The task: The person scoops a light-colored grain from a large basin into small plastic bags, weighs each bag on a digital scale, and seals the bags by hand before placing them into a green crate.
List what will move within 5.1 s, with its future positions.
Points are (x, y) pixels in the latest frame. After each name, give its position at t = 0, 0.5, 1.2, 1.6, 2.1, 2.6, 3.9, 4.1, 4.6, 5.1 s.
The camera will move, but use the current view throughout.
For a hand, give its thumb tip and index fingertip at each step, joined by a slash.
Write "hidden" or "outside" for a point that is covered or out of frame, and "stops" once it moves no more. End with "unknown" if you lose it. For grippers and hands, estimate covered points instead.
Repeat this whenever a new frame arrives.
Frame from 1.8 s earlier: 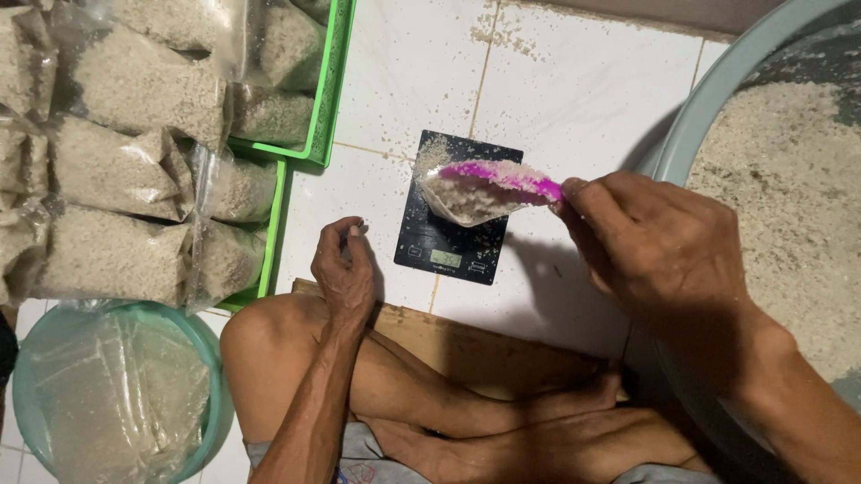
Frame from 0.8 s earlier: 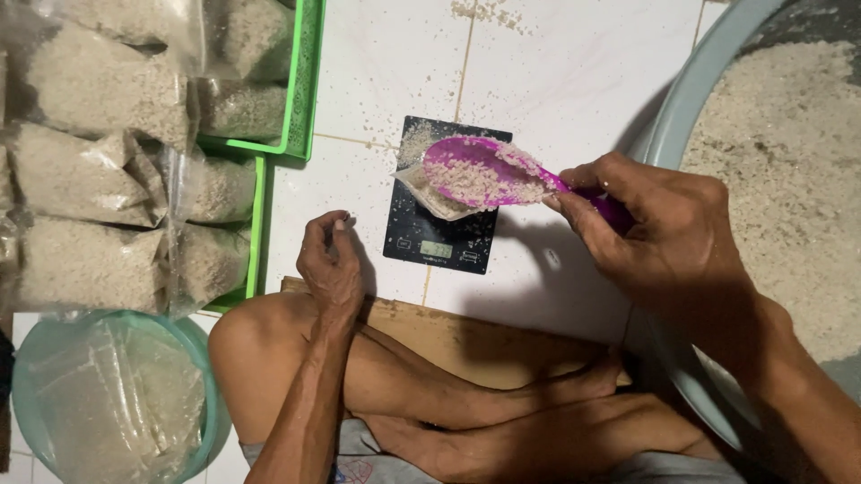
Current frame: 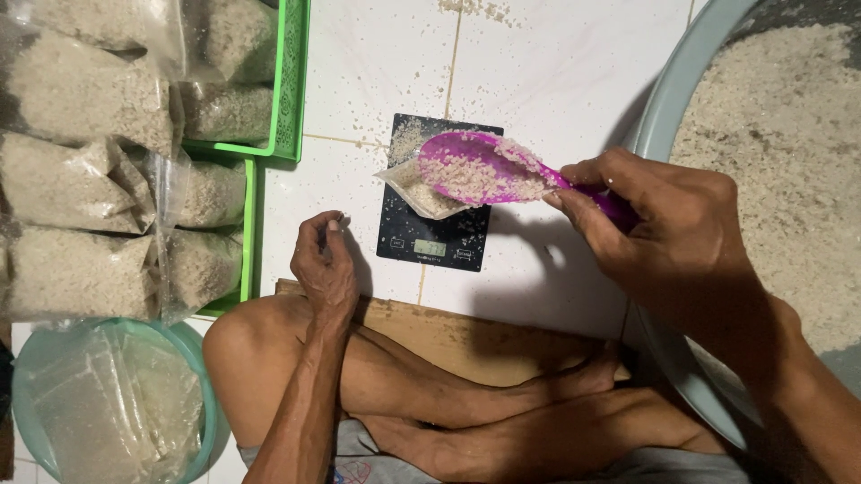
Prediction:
purple plastic scoop: (519, 175) (641, 174) (746, 228) (749, 233) (785, 253) (773, 225) (804, 248) stops
left hand: (328, 224)/(337, 216) (328, 226)/(338, 216) (332, 224)/(341, 218) (330, 225)/(340, 218) (325, 236)/(321, 229) (349, 227)/(346, 218) (358, 201)/(365, 151) (368, 187)/(373, 148) (336, 205)/(339, 180) (378, 183)/(383, 170)
right hand: (555, 205)/(570, 201) (675, 205)/(694, 189) (762, 261)/(784, 258) (770, 266)/(787, 266) (806, 284)/(810, 279) (774, 262)/(770, 261) (458, 234)/(494, 164) (476, 217)/(505, 157) (494, 222)/(506, 183) (471, 199)/(466, 181)

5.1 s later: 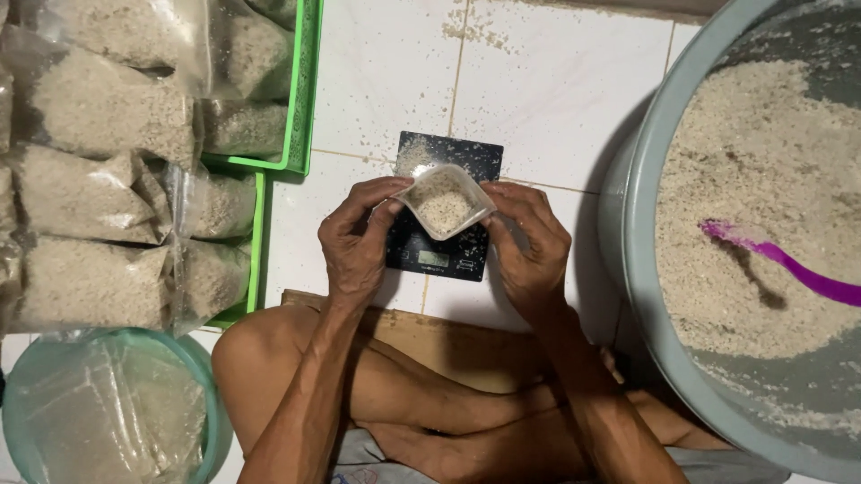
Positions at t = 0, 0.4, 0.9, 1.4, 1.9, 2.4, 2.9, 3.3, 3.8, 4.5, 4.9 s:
small clear zip bag: (445, 202) (446, 188) (381, 224) (470, 362) (549, 392) (516, 390) (467, 409) (453, 447) (539, 476) (510, 470) (491, 459)
left hand: (399, 200)/(404, 188) (400, 182)/(409, 179) (312, 241)/(318, 239) (406, 364)/(416, 366) (495, 401)/(508, 407) (462, 420)/(470, 418) (402, 395)/(410, 393) (352, 459)/(372, 409) (533, 463)/(528, 460) (534, 483)/(499, 461) (484, 464)/(462, 446)
right hand: (486, 216)/(482, 199) (491, 194)/(482, 188) (513, 295)/(514, 296) (546, 379)/(604, 323) outside/(653, 368) (602, 399)/(616, 369) (541, 421)/(548, 421) (520, 471)/(523, 472) outside (534, 480)/(533, 473) (523, 474)/(515, 464)

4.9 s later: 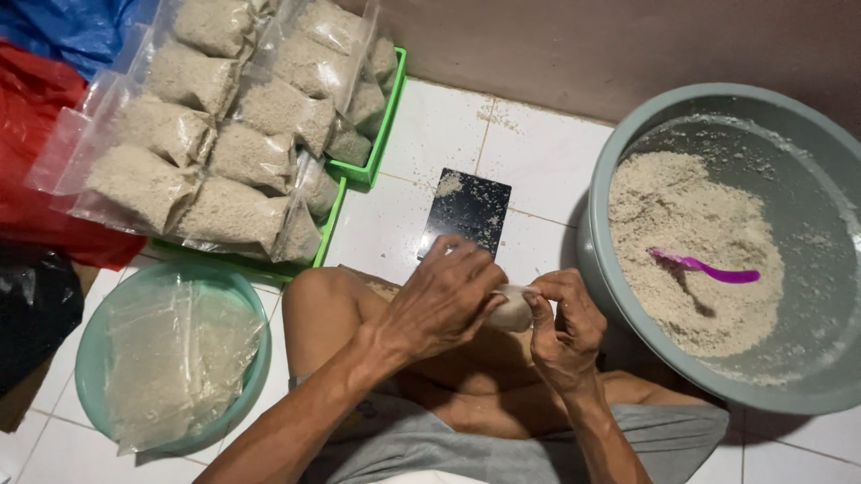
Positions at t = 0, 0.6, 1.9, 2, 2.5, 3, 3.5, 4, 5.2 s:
small clear zip bag: (510, 308) (512, 314) (492, 327) (491, 327) (489, 316) (481, 313) (449, 277) (415, 254) outside
left hand: (507, 297)/(493, 293) (494, 301)/(499, 299) (465, 322)/(464, 316) (455, 321)/(460, 317) (444, 312)/(446, 314) (475, 363)/(466, 274) (453, 313)/(427, 282) (411, 276)/(401, 255) outside/(315, 14)
right hand: (533, 290)/(527, 294) (527, 298)/(522, 297) (530, 333)/(518, 330) (529, 334)/(520, 331) (529, 327)/(522, 324) (526, 298)/(520, 297) (460, 284)/(468, 252) (445, 243)/(447, 229) unknown

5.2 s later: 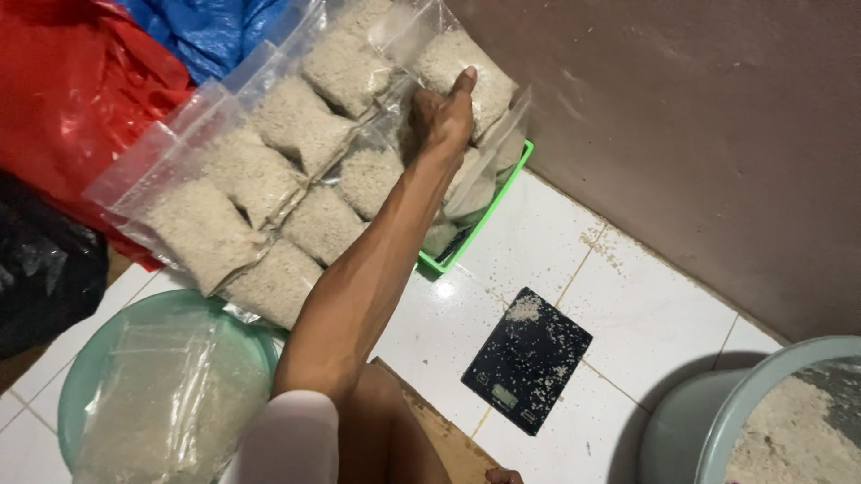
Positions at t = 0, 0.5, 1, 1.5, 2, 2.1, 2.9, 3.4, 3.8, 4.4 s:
small clear zip bag: (457, 70) (463, 83) (468, 93) stops
small clear zip bag: hidden hidden hidden hidden (197, 387) (195, 388) (241, 426) outside outside outside
left hand: (469, 68)/(453, 109) (475, 86)/(454, 102) (429, 200)/(436, 207) (194, 349)/(180, 335) (216, 346)/(114, 334) (215, 349)/(118, 330) (308, 436)/(172, 411) outside outside outside/(849, 416)

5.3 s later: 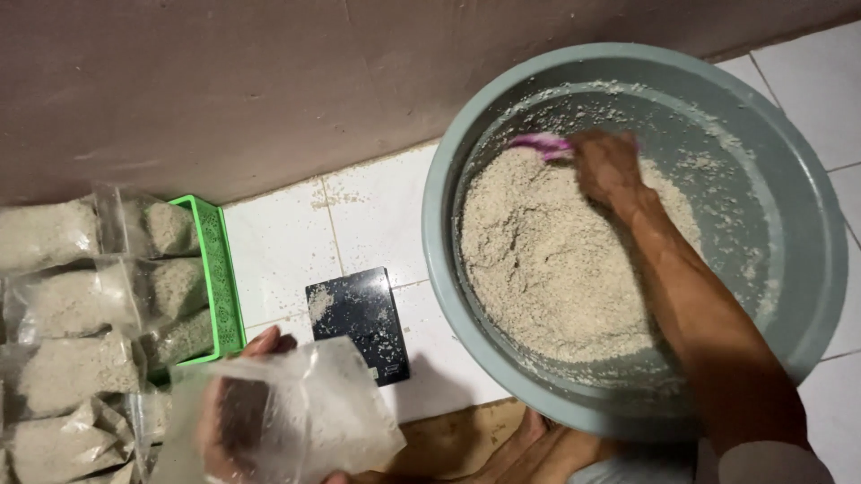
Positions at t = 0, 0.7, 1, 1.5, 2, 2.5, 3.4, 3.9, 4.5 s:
purple plastic scoop: (558, 145) (533, 263) (659, 194) (595, 231) (667, 213) (621, 241) (677, 234) (595, 284) (643, 260)
small clear zip bag: (296, 414) (432, 285) (482, 254) (528, 256) (549, 250) (559, 249) (530, 240) (522, 239) (530, 240)
left hand: (321, 432)/(266, 347) (468, 327)/(421, 249) (527, 289)/(439, 229) (550, 297)/(484, 217) (559, 296)/(505, 211) (553, 294)/(513, 210) (533, 279)/(494, 215) (536, 277)/(488, 211) (540, 281)/(494, 215)
right hand: (612, 182)/(567, 144) (571, 265)/(539, 259) (682, 228)/(677, 208) (604, 242)/(597, 228) (699, 230)/(687, 226) (643, 260)/(639, 261) (710, 258)/(712, 252) (610, 290)/(606, 294) (679, 270)/(671, 267)

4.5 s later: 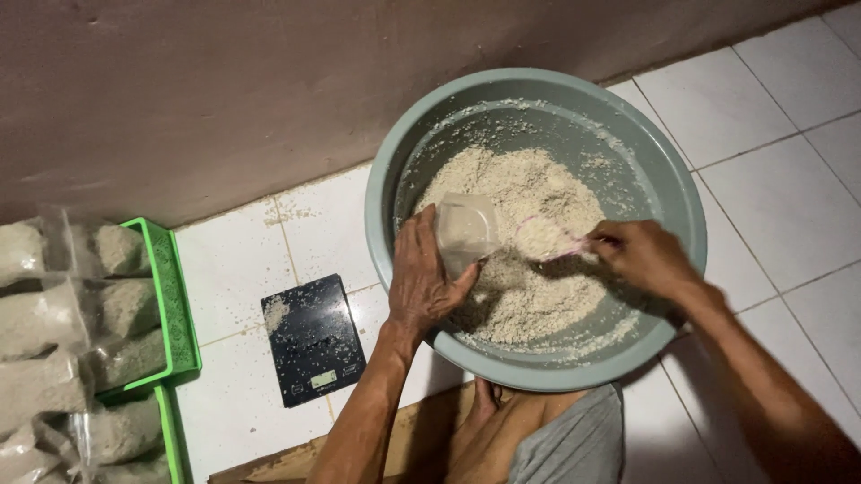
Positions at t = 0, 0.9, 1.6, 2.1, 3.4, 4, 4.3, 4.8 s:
purple plastic scoop: (562, 245) (495, 216) (539, 235) (526, 260) (482, 220) (562, 253) (526, 278) (579, 227)
right hand: (591, 250)/(587, 250) (536, 227)/(533, 224) (561, 248)/(562, 250) (535, 266)/(532, 268) (523, 228)/(528, 239) (583, 261)/(588, 262) (529, 280)/(530, 274) (605, 230)/(605, 230)

